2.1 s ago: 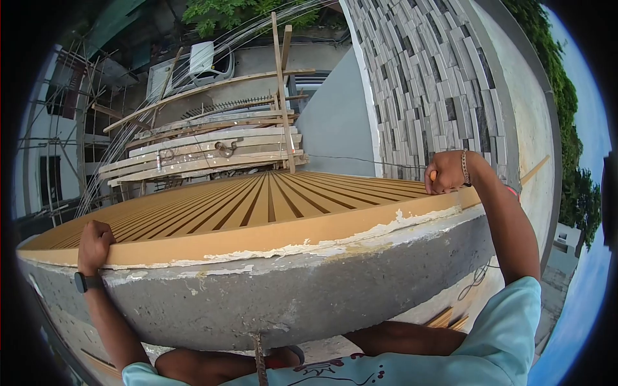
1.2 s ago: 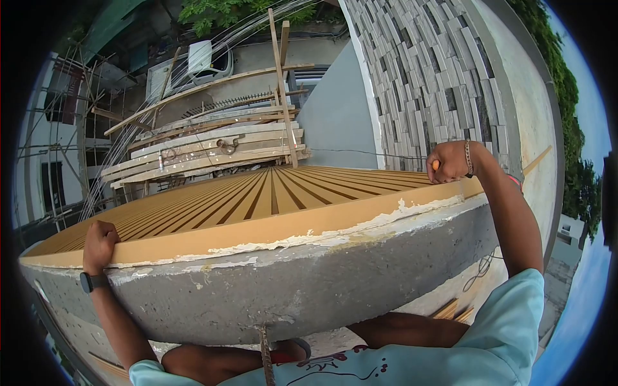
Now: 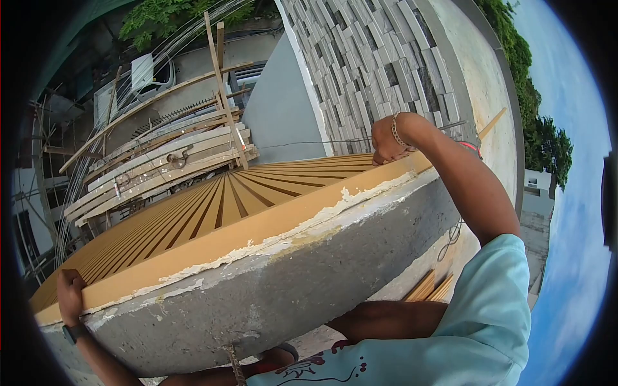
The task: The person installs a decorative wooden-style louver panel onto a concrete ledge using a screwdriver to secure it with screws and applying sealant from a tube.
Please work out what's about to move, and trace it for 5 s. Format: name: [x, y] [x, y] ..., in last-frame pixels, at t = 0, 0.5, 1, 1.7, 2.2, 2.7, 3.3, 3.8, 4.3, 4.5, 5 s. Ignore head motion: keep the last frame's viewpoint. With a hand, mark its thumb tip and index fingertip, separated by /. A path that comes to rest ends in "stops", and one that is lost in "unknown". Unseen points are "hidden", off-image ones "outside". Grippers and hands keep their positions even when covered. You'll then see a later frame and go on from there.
orange and black screwdriver: [410, 141] [384, 141] [380, 137] [376, 135] [379, 136] [400, 138] [384, 135] [470, 181] [388, 269] [376, 265] [431, 266]
left hand: [74, 280]/[75, 282] [74, 278]/[76, 285] [75, 279]/[76, 284] [74, 277]/[75, 283] [74, 274]/[75, 277] [74, 275]/[74, 278] [75, 276]/[76, 281] [75, 277]/[77, 282] [63, 257]/[63, 263] [68, 258]/[67, 269] [73, 266]/[71, 275]
right hand: [376, 167]/[396, 161] [389, 159]/[385, 160] [389, 158]/[381, 157] [383, 155]/[381, 155] [378, 158]/[380, 155] [377, 160]/[387, 158] [388, 154]/[384, 154] [446, 199]/[459, 196] [380, 266]/[382, 272] [368, 263]/[371, 268] [419, 267]/[417, 273]

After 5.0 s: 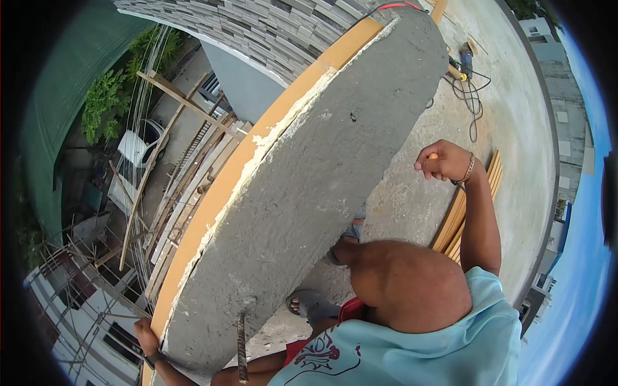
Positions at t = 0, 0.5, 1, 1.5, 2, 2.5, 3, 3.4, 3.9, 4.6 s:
orange and black screwdriver: [435, 157] [267, 120] [260, 123] [265, 114] [276, 107] [288, 101] [282, 110] [299, 96] [394, 182] [370, 221]
left hand: [144, 319]/[147, 327] [146, 320]/[147, 326] [141, 293]/[150, 291] [382, 213]/[385, 221] [387, 185]/[386, 181] [365, 225]/[370, 219] [101, 318]/[95, 297] [153, 289]/[160, 303] [157, 290]/[164, 301] [170, 292]/[166, 296]
right hand: [419, 164]/[423, 172] [218, 169]/[231, 156] [238, 168]/[230, 164] [231, 165]/[231, 158] [218, 174]/[221, 164] [219, 170]/[227, 160] [215, 168]/[230, 155] [211, 160]/[224, 135] [380, 183]/[386, 187] [170, 230]/[190, 196]

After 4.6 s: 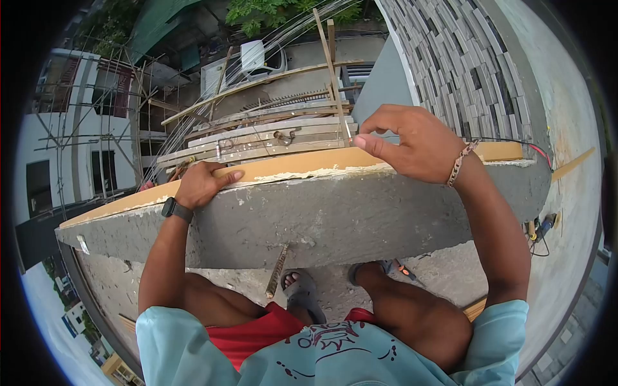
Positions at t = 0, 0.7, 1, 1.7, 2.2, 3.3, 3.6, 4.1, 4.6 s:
left hand: [240, 175]/[222, 174] [240, 176]/[223, 174] [240, 175]/[223, 172] [186, 165]/[177, 184] [158, 174]/[159, 179] [156, 173]/[155, 185] [158, 175]/[158, 186] stops
right hand: [360, 142]/[376, 139] [314, 179]/[345, 163] [315, 177]/[342, 159] [313, 176]/[339, 155] [317, 173]/[343, 151] [316, 169]/[341, 151] [318, 171]/[338, 154] [232, 176]/[281, 162] [201, 178]/[234, 170]

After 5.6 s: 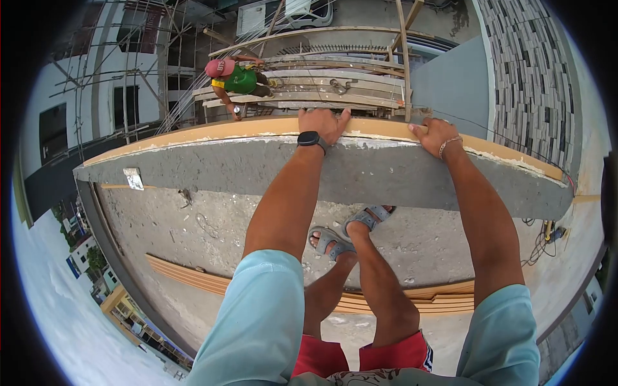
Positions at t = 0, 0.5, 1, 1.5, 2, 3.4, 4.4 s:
caulking gun with sealant tube: [237, 111] [237, 111] [237, 111] [237, 111] [237, 111] [257, 98] [254, 74]
left hand: [350, 110]/[327, 124] [348, 112]/[327, 125] [339, 113]/[330, 125] [223, 119]/[221, 124] [189, 123]/[189, 131] stops
right hand: [411, 126]/[426, 126] [412, 126]/[426, 127] [343, 109]/[354, 121] [355, 115]/[363, 124] [329, 111]/[341, 120] [255, 100]/[258, 91] [262, 79]/[264, 66]

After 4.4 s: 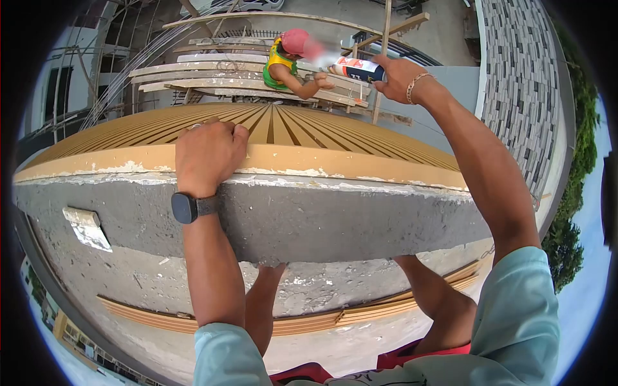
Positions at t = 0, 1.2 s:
caulking gun with sealant tube: [357, 69] [368, 298]
left hand: [237, 126]/[226, 139] [214, 101]/[193, 104]
right hand: [383, 87]/[381, 68] [372, 305]/[370, 307]

